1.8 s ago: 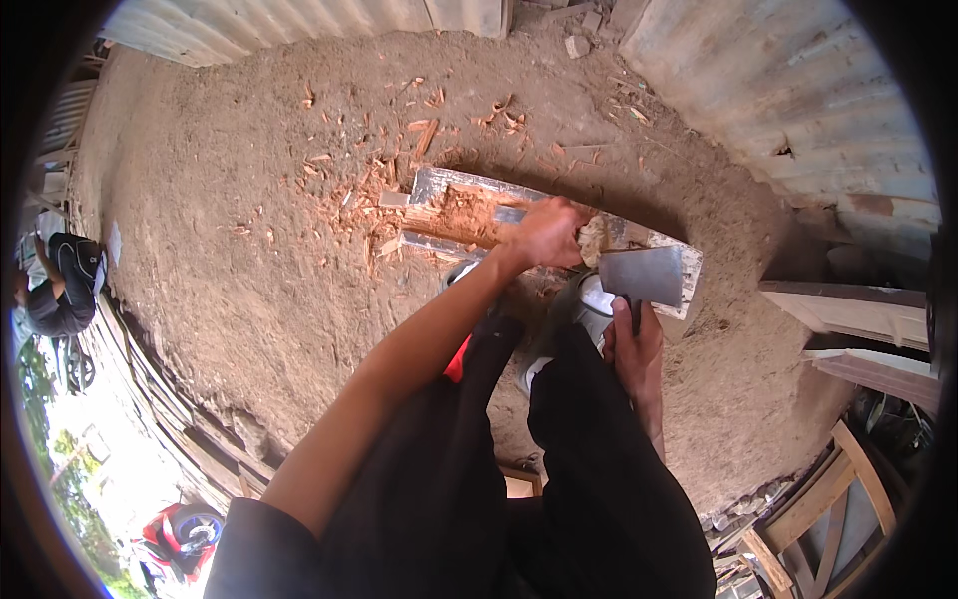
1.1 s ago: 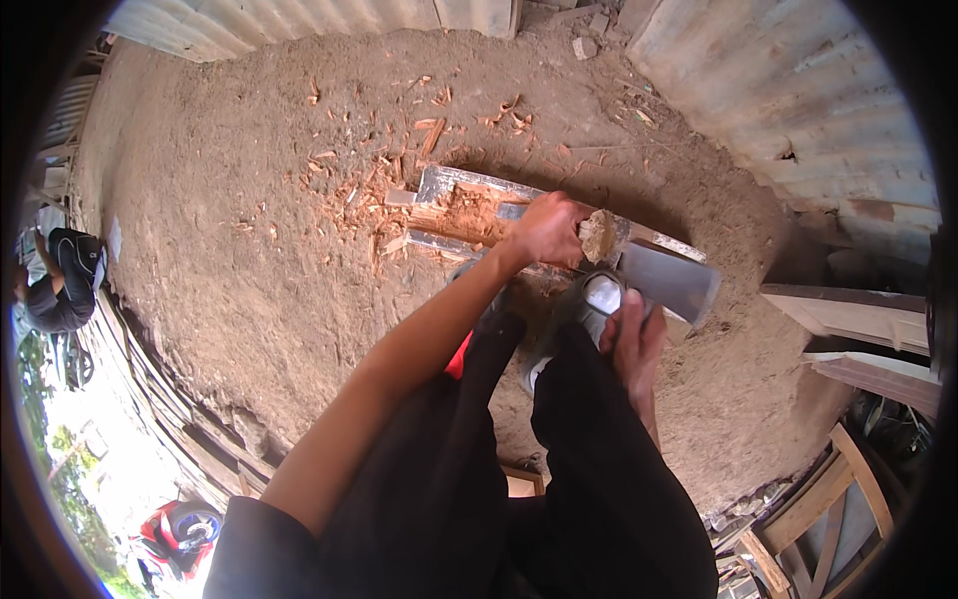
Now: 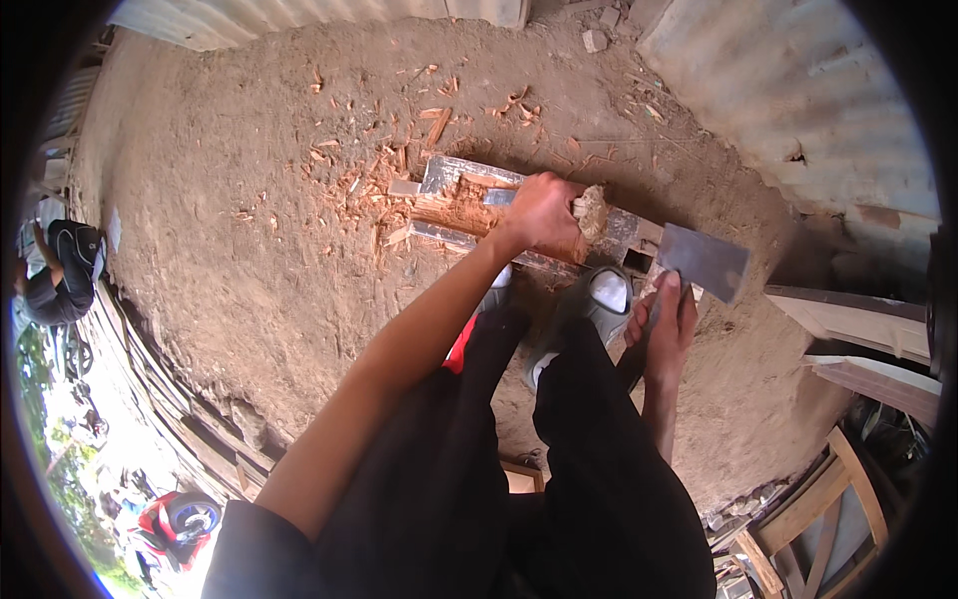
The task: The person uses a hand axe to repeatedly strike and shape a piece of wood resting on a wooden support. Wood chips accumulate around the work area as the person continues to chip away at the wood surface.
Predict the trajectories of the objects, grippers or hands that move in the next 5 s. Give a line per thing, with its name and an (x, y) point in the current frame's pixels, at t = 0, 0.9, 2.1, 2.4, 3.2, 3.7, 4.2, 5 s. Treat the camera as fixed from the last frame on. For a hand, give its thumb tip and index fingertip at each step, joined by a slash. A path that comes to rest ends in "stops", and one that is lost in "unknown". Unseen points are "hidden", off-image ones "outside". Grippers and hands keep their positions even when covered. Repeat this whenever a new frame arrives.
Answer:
hand axe with wooden handle: (692, 273) (695, 293) (679, 268) (687, 268) (694, 271) (671, 254) (670, 257) (686, 260)
chisel with frayed wooden handle: (549, 208) (572, 215) (573, 216) (575, 211) (573, 215) (569, 203) (576, 215) (570, 215)
left hand: (580, 216)/(579, 205) (598, 234)/(597, 222) (598, 236)/(602, 223) (598, 226)/(602, 213) (601, 236)/(600, 222) (597, 215)/(592, 209) (601, 234)/(607, 220) (591, 233)/(600, 219)
right hand: (676, 275)/(655, 286) (686, 298)/(661, 307) (678, 275)/(649, 285) (682, 279)/(654, 287) (690, 279)/(659, 288) (666, 266)/(644, 279) (647, 265)/(634, 278) (674, 262)/(653, 278)

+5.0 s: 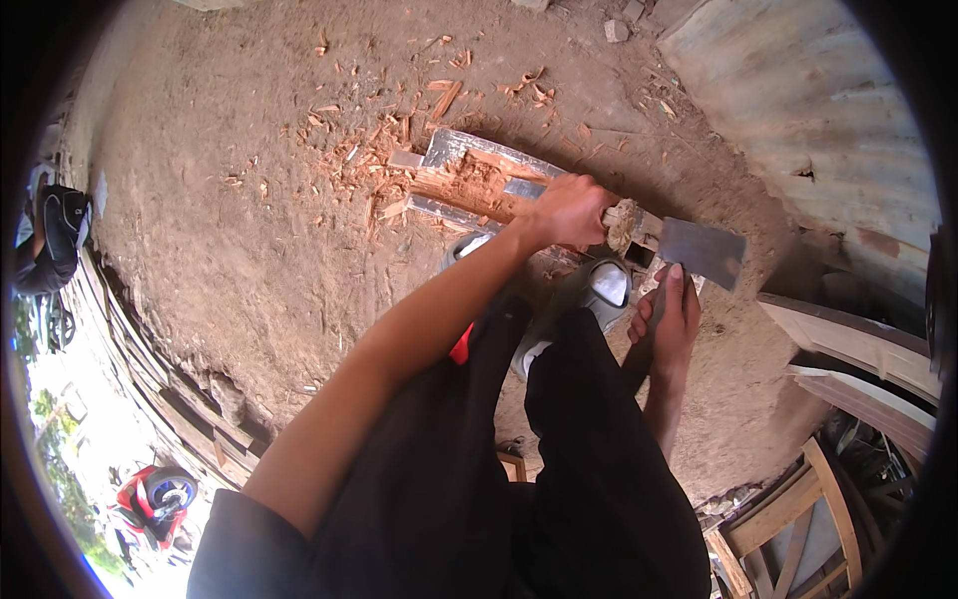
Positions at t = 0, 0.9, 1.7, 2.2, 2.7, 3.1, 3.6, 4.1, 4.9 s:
hand axe with wooden handle: (692, 264) (684, 270) (692, 272) (674, 265) (656, 252) (670, 245) (666, 238) (682, 243) (694, 243)
left hand: (594, 226)/(604, 213) (590, 220)/(603, 204) (600, 221)/(608, 205) (596, 209)/(595, 196) (597, 223)/(601, 208) (592, 222)/(597, 208) (590, 208)/(591, 195) stops
right hand: (680, 264)/(656, 278) (665, 269)/(641, 278) (683, 279)/(657, 287) (655, 273)/(635, 281) (640, 265)/(621, 278) (656, 258)/(640, 278) (659, 250)/(643, 266) (662, 245)/(641, 258) (670, 245)/(649, 255)

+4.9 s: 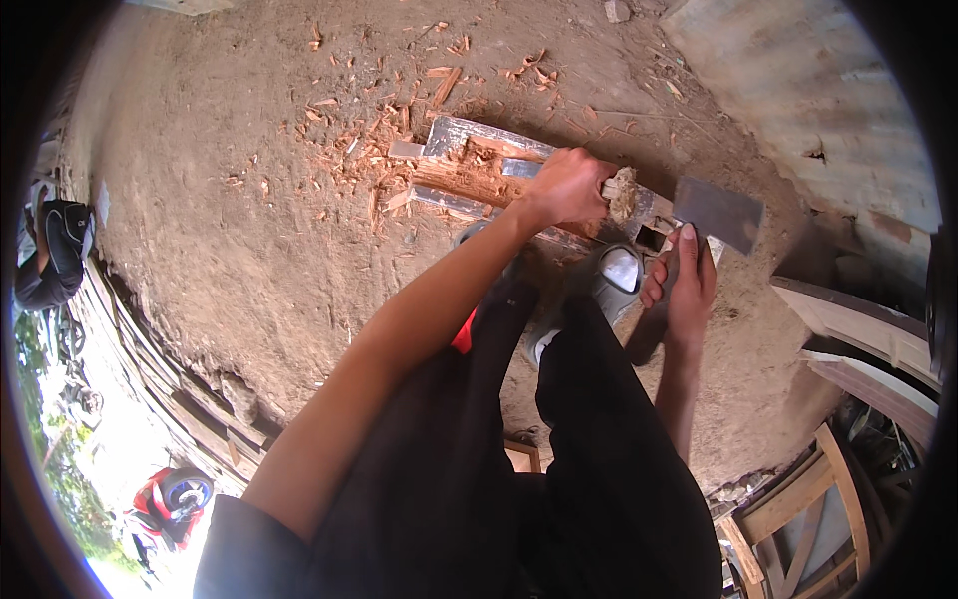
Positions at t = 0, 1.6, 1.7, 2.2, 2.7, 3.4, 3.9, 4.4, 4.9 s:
hand axe with wooden handle: (707, 228) (694, 232) (653, 222) (662, 221) (698, 260) (670, 256) (689, 261) (692, 271) (661, 252)
chisel with frayed wooden handle: (572, 183) (565, 189) (558, 185) (543, 191) (577, 207) (569, 195) (568, 203) (564, 195) (561, 195)
left hand: (601, 198)/(605, 184) (592, 211)/(604, 187) (589, 211)/(600, 186) (577, 222)/(580, 199) (601, 233)/(606, 216) (597, 211)/(597, 199) (591, 223)/(593, 210) (603, 215)/(596, 199) (587, 217)/(592, 201)
right hand: (682, 229)/(661, 241) (668, 233)/(647, 249) (650, 230)/(633, 248) (658, 227)/(638, 245) (697, 267)/(668, 277) (653, 267)/(640, 280) (660, 264)/(641, 276) (682, 280)/(655, 290) (653, 264)/(635, 278)

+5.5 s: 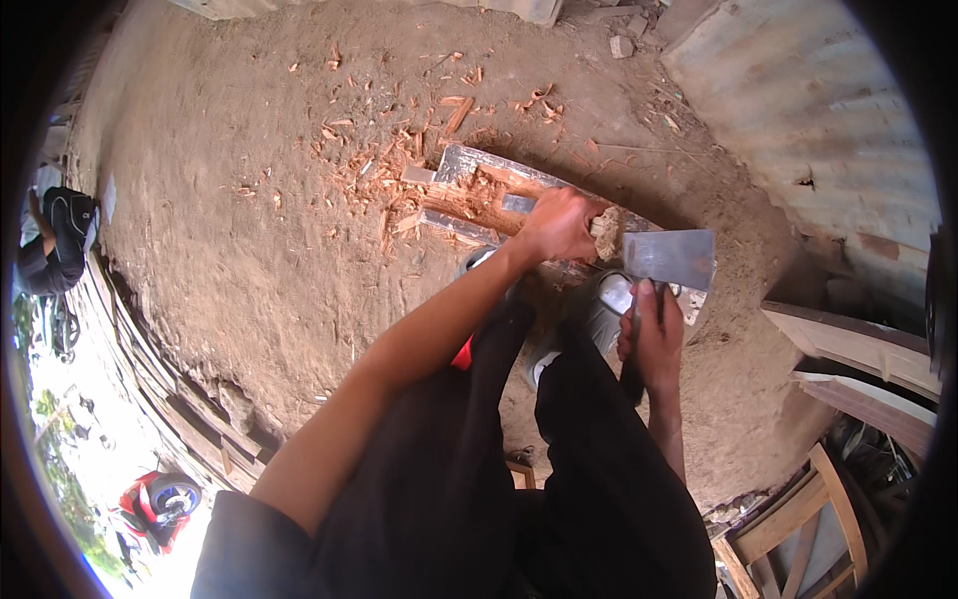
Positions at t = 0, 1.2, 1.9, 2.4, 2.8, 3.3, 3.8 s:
hand axe with wooden handle: (662, 271) (669, 264) (645, 256) (673, 283) (699, 289) (659, 284) (636, 273)
chisel with frayed wooden handle: (561, 219) (557, 216) (552, 211) (548, 246) (567, 243) (557, 232) (540, 231)
left hand: (587, 240)/(600, 216) (580, 235)/(599, 211) (584, 232)/(585, 213) (579, 276)/(585, 258) (591, 264)/(598, 248) (592, 244)/(592, 231) (576, 247)/(583, 231)
right hand: (649, 282)/(635, 297) (648, 273)/(630, 285) (646, 266)/(628, 280) (670, 287)/(645, 300) (685, 294)/(663, 302) (645, 293)/(631, 306) (621, 291)/(616, 301)

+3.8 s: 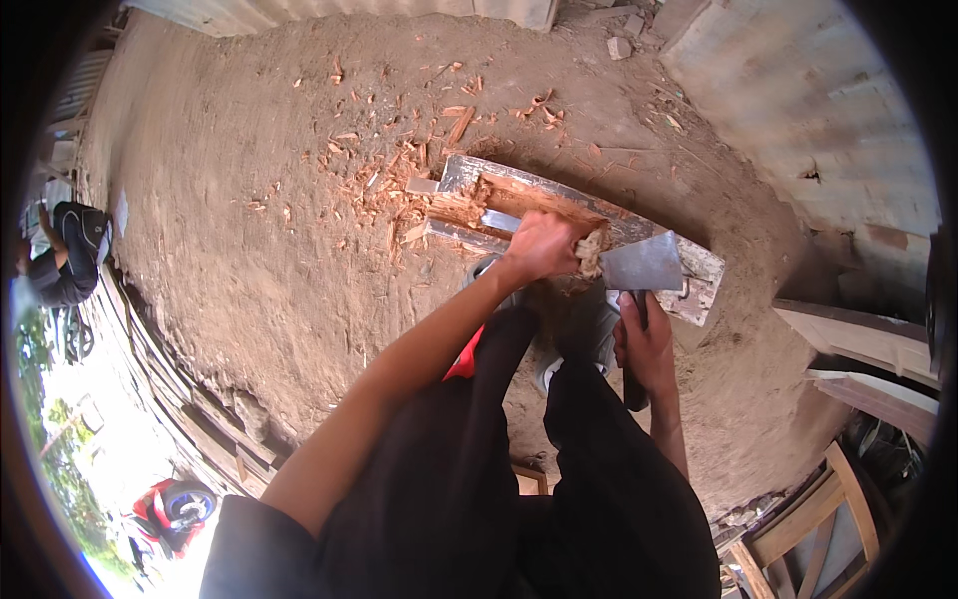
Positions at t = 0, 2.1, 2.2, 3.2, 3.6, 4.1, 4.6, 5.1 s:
hand axe with wooden handle: (641, 277) (844, 529) (846, 532) (867, 521) (875, 507) (868, 509) (875, 500) (817, 344)
chisel with frayed wooden handle: (545, 238) (409, 201) (351, 189) (440, 171) (485, 202) (482, 229) (569, 220) (383, 210)
left hand: (581, 253)/(587, 237) (417, 189)/(423, 187) (353, 177)/(353, 172) (473, 175)/(471, 165) (499, 219)/(500, 190) (506, 241)/(514, 214) (592, 225)/(592, 207) (391, 189)/(394, 187)

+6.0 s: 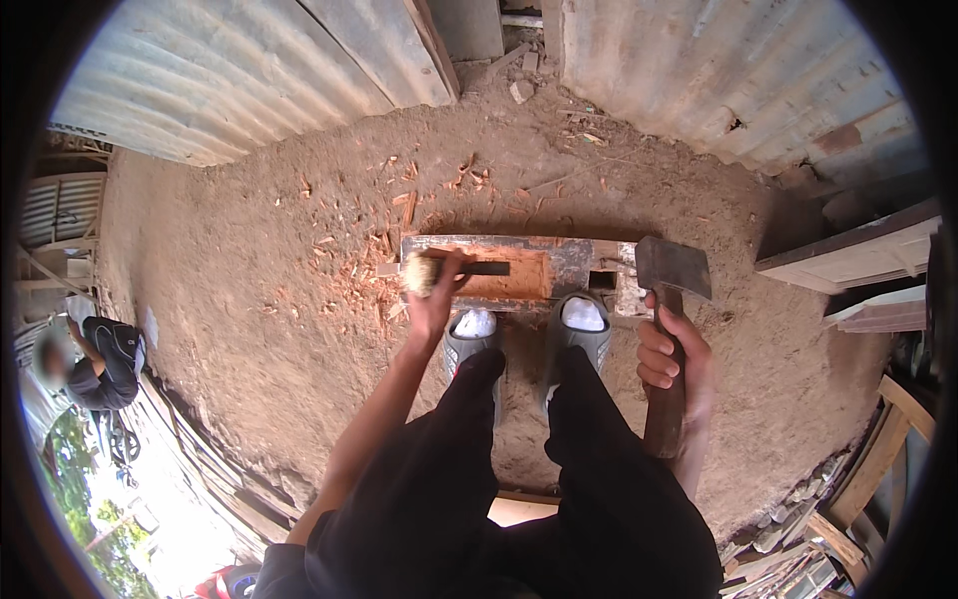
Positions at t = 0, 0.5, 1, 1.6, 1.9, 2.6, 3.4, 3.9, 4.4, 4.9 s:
hand axe with wooden handle: (671, 307) (676, 318) (664, 320) (652, 323) (672, 314) (699, 312) (682, 316) (681, 305) (689, 304) (670, 311)
chisel with frayed wooden handle: (448, 271) (374, 291) (381, 293) (430, 276) (423, 275) (518, 254) (588, 284) (594, 287) stops
left hand: (455, 257)/(454, 254) (379, 280)/(376, 277) (385, 279)/(386, 277) (436, 261)/(433, 256) (447, 267)/(444, 256) (550, 229)/(542, 246) (620, 291)/(609, 275) (621, 296)/(617, 272) (621, 300)/(620, 287) (615, 299)/(613, 289)
right hand: (667, 306)/(649, 297) (674, 315)/(657, 308) (659, 317)/(642, 311) (652, 318)/(635, 316) (663, 311)/(650, 303) (658, 328)/(665, 302) (651, 342)/(658, 331) (638, 329)/(647, 320) (647, 327)/(655, 320) (638, 335)/(645, 328)

